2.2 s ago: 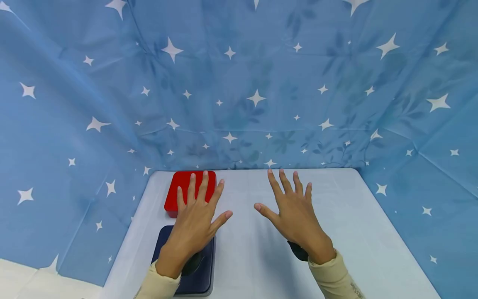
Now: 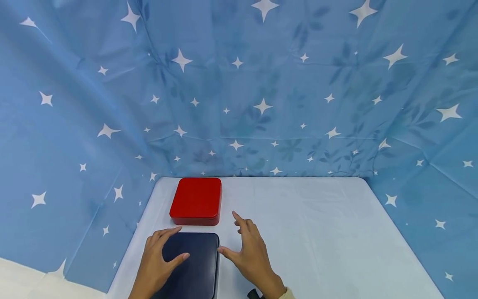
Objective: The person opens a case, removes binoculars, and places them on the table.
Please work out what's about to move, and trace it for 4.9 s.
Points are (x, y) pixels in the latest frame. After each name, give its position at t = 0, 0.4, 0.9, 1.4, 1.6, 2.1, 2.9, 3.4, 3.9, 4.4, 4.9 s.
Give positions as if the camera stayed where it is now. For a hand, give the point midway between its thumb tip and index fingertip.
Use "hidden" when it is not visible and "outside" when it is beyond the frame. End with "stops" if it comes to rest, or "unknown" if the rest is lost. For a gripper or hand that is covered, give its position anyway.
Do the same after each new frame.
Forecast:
dark blue square tin lid: (187, 266) (187, 266) (187, 266) (187, 265) (187, 265) (186, 264) (202, 261) (213, 261) (224, 260) (233, 260) (240, 259)
left hand: (188, 242) (180, 252) (175, 257) (172, 261) (172, 261) (171, 263) (186, 255) (197, 254) (208, 254) (217, 254) (225, 254)
right hand: (228, 231) (224, 238) (216, 248) (212, 256) (213, 258) (214, 259) (229, 253) (241, 253) (251, 254) (259, 255) (267, 254)

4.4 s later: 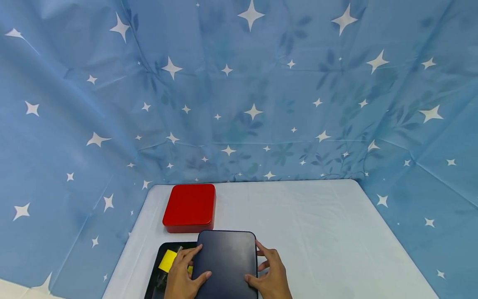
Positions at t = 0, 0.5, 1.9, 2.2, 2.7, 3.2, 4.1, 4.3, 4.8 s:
dark blue square tin lid: (226, 266) (233, 264) (253, 266) (256, 267) (261, 269) (264, 271) (266, 275) stops
left hand: (211, 261) (218, 260) (238, 263) (242, 264) (247, 266) (250, 268) (251, 271) stops
right hand: (253, 260) (261, 259) (282, 261) (284, 263) (290, 264) (292, 268) (292, 272) stops

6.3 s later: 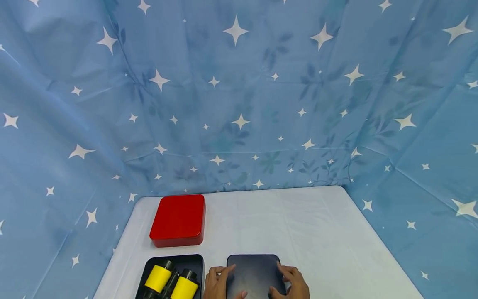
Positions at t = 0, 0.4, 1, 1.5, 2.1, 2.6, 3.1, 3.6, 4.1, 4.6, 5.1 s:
left hand: (245, 280) (238, 277) (222, 274) (213, 276) (205, 275) (200, 276) (196, 277) (190, 279) (185, 280) (181, 281) (179, 280)
right hand: (276, 277) (271, 272) (262, 270) (255, 269) (246, 270) (238, 270) (230, 268) (221, 270) (213, 269) (206, 269) (200, 269)

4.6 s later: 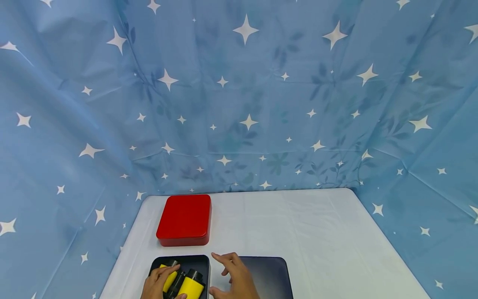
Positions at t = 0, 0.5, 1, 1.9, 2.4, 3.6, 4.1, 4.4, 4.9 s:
left hand: (187, 281) (185, 280) (182, 280) (179, 285) (178, 284) (176, 283) (173, 280) stops
right hand: (212, 270) (206, 271) (199, 271) (188, 282) (187, 286) (184, 293) (189, 289) (187, 289) (186, 286)

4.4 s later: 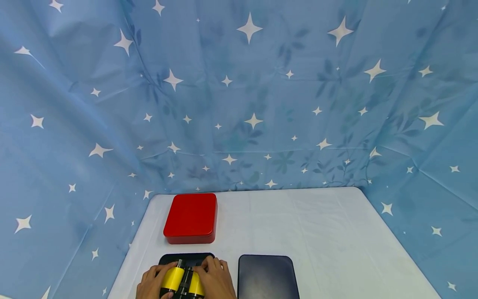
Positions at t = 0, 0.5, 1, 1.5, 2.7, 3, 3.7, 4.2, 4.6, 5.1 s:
yellow and black binoculars: (184, 290) (183, 290) (184, 288) (192, 284) (196, 279) (197, 279) (204, 279) (210, 276) stops
left hand: (181, 276) (180, 276) (180, 276) (185, 278) (184, 269) (185, 270) (189, 270) (192, 269) stops
right hand: (193, 286) (193, 283) (195, 281) (204, 276) (210, 271) (213, 271) (220, 270) (227, 263) stops

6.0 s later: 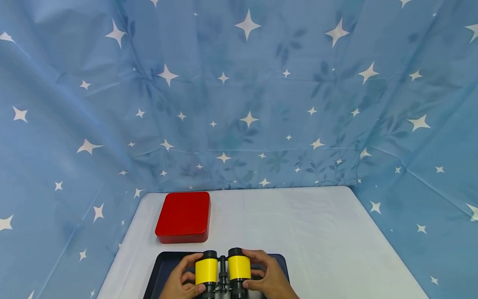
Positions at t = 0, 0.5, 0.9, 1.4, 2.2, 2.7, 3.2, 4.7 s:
yellow and black binoculars: (223, 278) (237, 279) (248, 279) (262, 281) (277, 283) (286, 286) (292, 287) (314, 289)
left hand: (206, 268) (220, 269) (233, 269) (247, 271) (263, 275) (272, 277) (278, 279) (299, 281)
right hand: (246, 263) (260, 265) (272, 267) (286, 270) (301, 274) (310, 275) (316, 278) (337, 280)

